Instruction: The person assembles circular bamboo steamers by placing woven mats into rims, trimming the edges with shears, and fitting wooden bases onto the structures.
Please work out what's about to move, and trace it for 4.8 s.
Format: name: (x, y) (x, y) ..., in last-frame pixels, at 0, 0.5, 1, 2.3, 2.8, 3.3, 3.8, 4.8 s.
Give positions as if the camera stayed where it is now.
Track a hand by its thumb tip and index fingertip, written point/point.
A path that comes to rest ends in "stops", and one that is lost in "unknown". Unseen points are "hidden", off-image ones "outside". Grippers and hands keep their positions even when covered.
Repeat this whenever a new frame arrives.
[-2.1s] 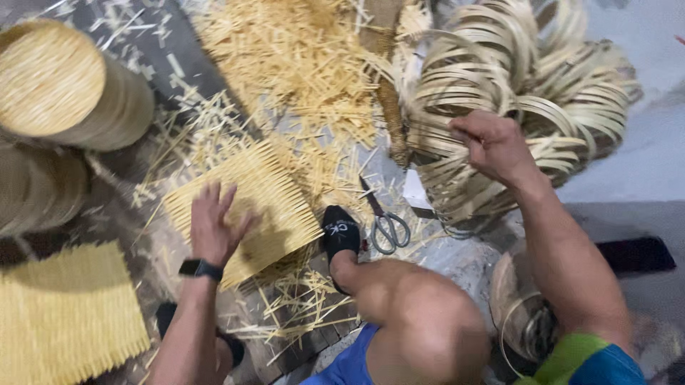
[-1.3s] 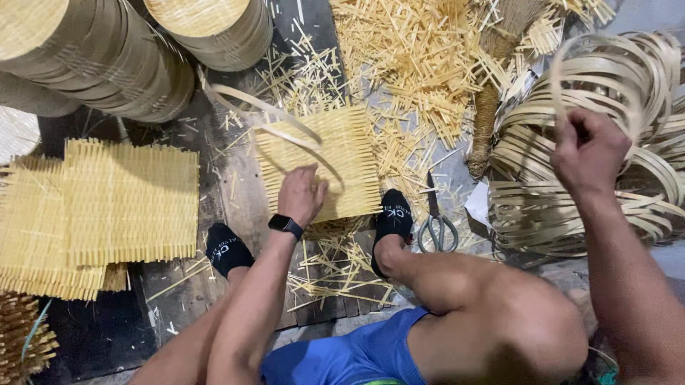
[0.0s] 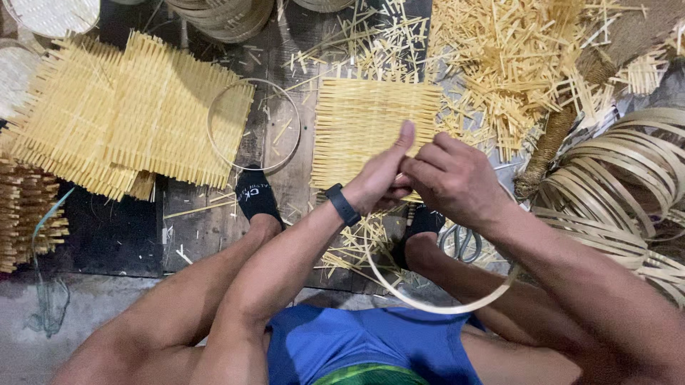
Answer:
thin bamboo rim hoop: (441, 244) (400, 147) (389, 159) (368, 141) (371, 144) (369, 148) (378, 159) (368, 155)
woven bamboo mat: (376, 137) (376, 137) (376, 137) (376, 137) (376, 137) (376, 137) (376, 153) (367, 157)
left hand: (406, 127)/(398, 179) (344, 109)/(368, 120) (349, 100)/(340, 119) (320, 136)/(314, 130) (324, 132)/(317, 129) (327, 133)/(321, 132) (378, 114)/(379, 112) (376, 103)/(360, 114)
right hand: (408, 184)/(407, 174) (452, 111)/(450, 102) (432, 123)/(439, 147) (415, 141)/(418, 136) (416, 145)/(420, 140) (413, 145)/(417, 141) (343, 194)/(348, 159) (401, 105)/(393, 135)

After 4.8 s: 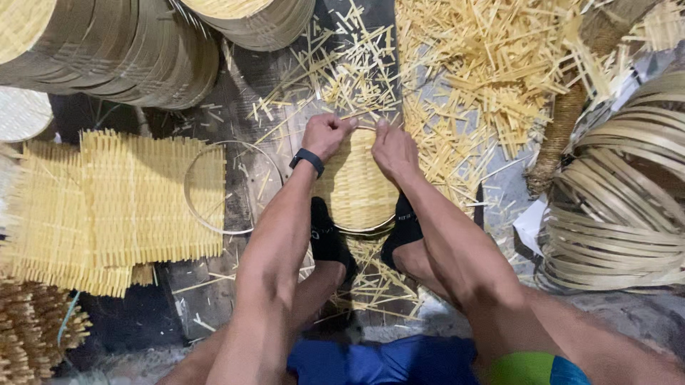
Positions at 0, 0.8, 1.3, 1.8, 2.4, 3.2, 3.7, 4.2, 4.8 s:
thin bamboo rim hoop: (359, 180) (359, 191) (386, 162) (355, 168) (369, 174) (364, 171) (371, 179) stops
woven bamboo mat: (359, 180) (359, 192) (394, 169) (358, 170) (372, 175) (366, 171) (374, 179) stops
round wooden mold with block handle: hidden hidden (383, 157) (356, 166) (369, 174) (365, 169) (372, 177) stops
large metal shears: (479, 198) (479, 198) (479, 198) (479, 198) (514, 237) (468, 188) (445, 160) (439, 155) (460, 159)
left hand: (355, 122)/(342, 136) (311, 150)/(307, 154) (361, 184)/(368, 178) (393, 183)/(343, 144) (382, 198)/(382, 164) (384, 193)/(353, 143) (384, 195)/(360, 146) (383, 203)/(383, 153) (379, 204)/(357, 143)
right hand: (381, 120)/(382, 151) (332, 140)/(335, 129) (541, 198)/(546, 193) (463, 265)/(495, 253) (462, 258)/(468, 252) (437, 199)/(457, 204) (429, 170)/(449, 166) (432, 163)/(445, 159) (439, 172)/(460, 166)

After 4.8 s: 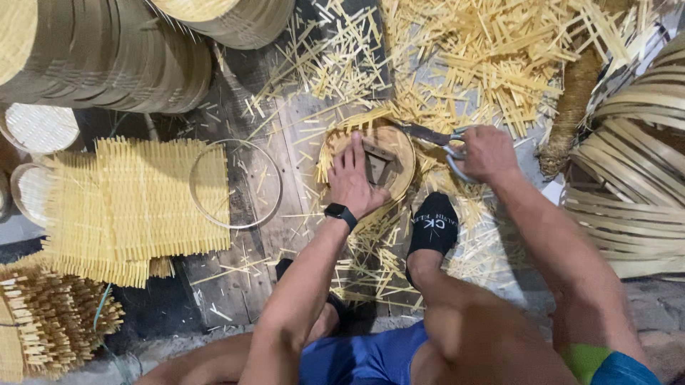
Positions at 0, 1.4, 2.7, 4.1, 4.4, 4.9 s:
thin bamboo rim hoop: (370, 168) (362, 167) (358, 172) (356, 172) (363, 173) (375, 176)
woven bamboo mat: (370, 168) (362, 167) (358, 172) (356, 172) (363, 173) (375, 176)
round wooden mold with block handle: (372, 167) (363, 169) (358, 171) (357, 172) (361, 174) (374, 178)
large metal shears: (441, 140) (428, 135) (424, 145) (438, 136) (487, 113) (486, 110)
left hand: (380, 190)/(350, 128) (379, 201)/(387, 166) (367, 187)/(342, 140) (376, 202)/(382, 157) (340, 129)/(328, 124) (368, 131)/(362, 131)
right hand: (449, 153)/(474, 145) (445, 148)/(460, 133) (439, 144)/(455, 139) (453, 146)/(461, 143) (476, 147)/(511, 127) (404, 164)/(412, 166)

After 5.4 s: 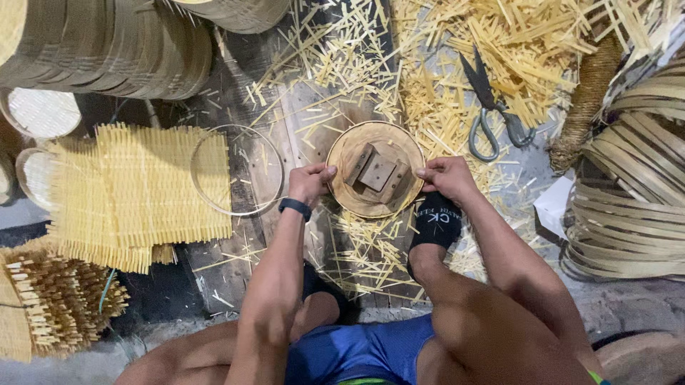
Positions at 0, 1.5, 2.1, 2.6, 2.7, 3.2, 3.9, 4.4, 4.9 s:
thin bamboo rim hoop: (375, 170) (356, 145) (353, 114) outside outside outside outside hidden hidden
woven bamboo mat: (375, 170) (356, 145) (353, 114) outside outside outside outside hidden hidden
woven bamboo mat: (165, 185) (165, 185) (165, 185) (165, 185) (165, 185) (165, 185) (165, 185) (164, 174) (8, 229)
round wooden mold with block handle: (376, 170) (417, 174) (462, 173) (463, 173) (464, 171) (448, 169) (383, 149) (372, 137) (370, 141)
left hand: (333, 169)/(331, 166) (310, 132)/(313, 125) (372, 172)/(377, 151) outside outside outside (353, 140)/(350, 137) (191, 213)/(175, 224) (46, 273)/(41, 278)
right hand: (418, 172)/(423, 170) (449, 181)/(426, 164) (498, 187)/(470, 171) (495, 183)/(476, 164) (495, 180)/(475, 166) (482, 177)/(458, 170) (415, 142)/(388, 136) (412, 155)/(408, 168) (414, 160)/(406, 172)

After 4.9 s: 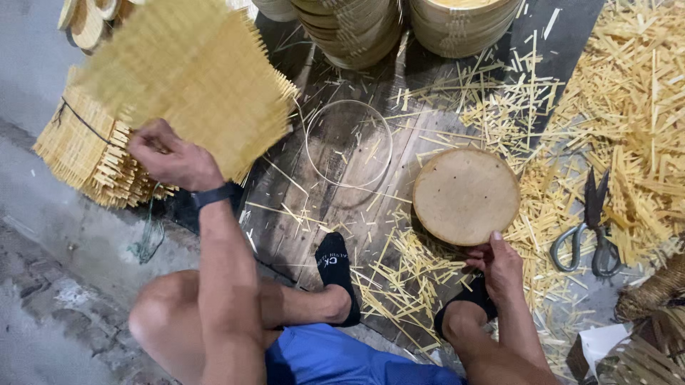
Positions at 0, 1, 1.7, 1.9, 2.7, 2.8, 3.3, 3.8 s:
thin bamboo rim hoop: (349, 143) (349, 143) (366, 150) (385, 137) (526, 206) (515, 211) (586, 290) (572, 383)
woven bamboo mat: (187, 80) (479, 206) (478, 198) stops
woven bamboo mat: (219, 112) (337, 152) stops
left hand: (163, 130)/(160, 132) (427, 184)/(420, 175) (384, 183)/(384, 175) (383, 153)/(383, 155) (438, 160)/(444, 168) (433, 157)/(439, 172) (571, 131)/(560, 201) (499, 139)/(489, 215)
right hand: (497, 234)/(479, 240) (516, 228)/(519, 222) (514, 224)/(518, 221) (511, 225)/(516, 224) (600, 213)/(568, 203) (581, 208)/(551, 203) (547, 203)/(568, 197) (511, 209)/(541, 216)

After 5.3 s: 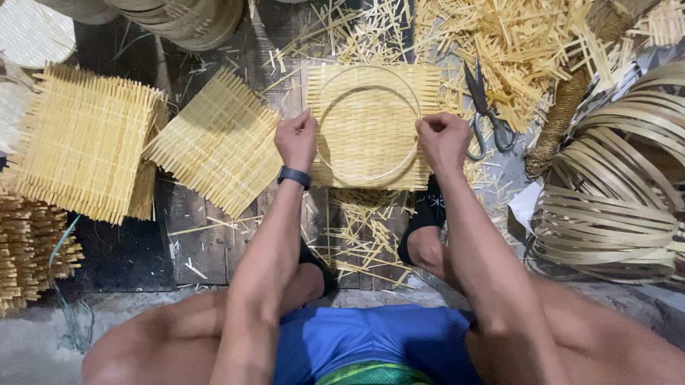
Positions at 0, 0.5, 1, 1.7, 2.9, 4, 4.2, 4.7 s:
thin bamboo rim hoop: (368, 124) (369, 127) (367, 127) (370, 135) (371, 137) (374, 140) (372, 139) (374, 117)
left hand: (313, 114)/(306, 107) (318, 126)/(313, 124) (316, 124)/(310, 117) (321, 134)/(313, 128) (370, 83)/(358, 97) (360, 83)/(350, 101) (358, 83)/(349, 100) (365, 164)/(373, 147)
right hand: (419, 123)/(421, 118) (421, 130)/(424, 122) (420, 126)/(424, 121) (415, 132)/(417, 125) (387, 89)/(386, 85) (399, 78)/(400, 109) (401, 79)/(398, 105) (497, 136)/(507, 137)

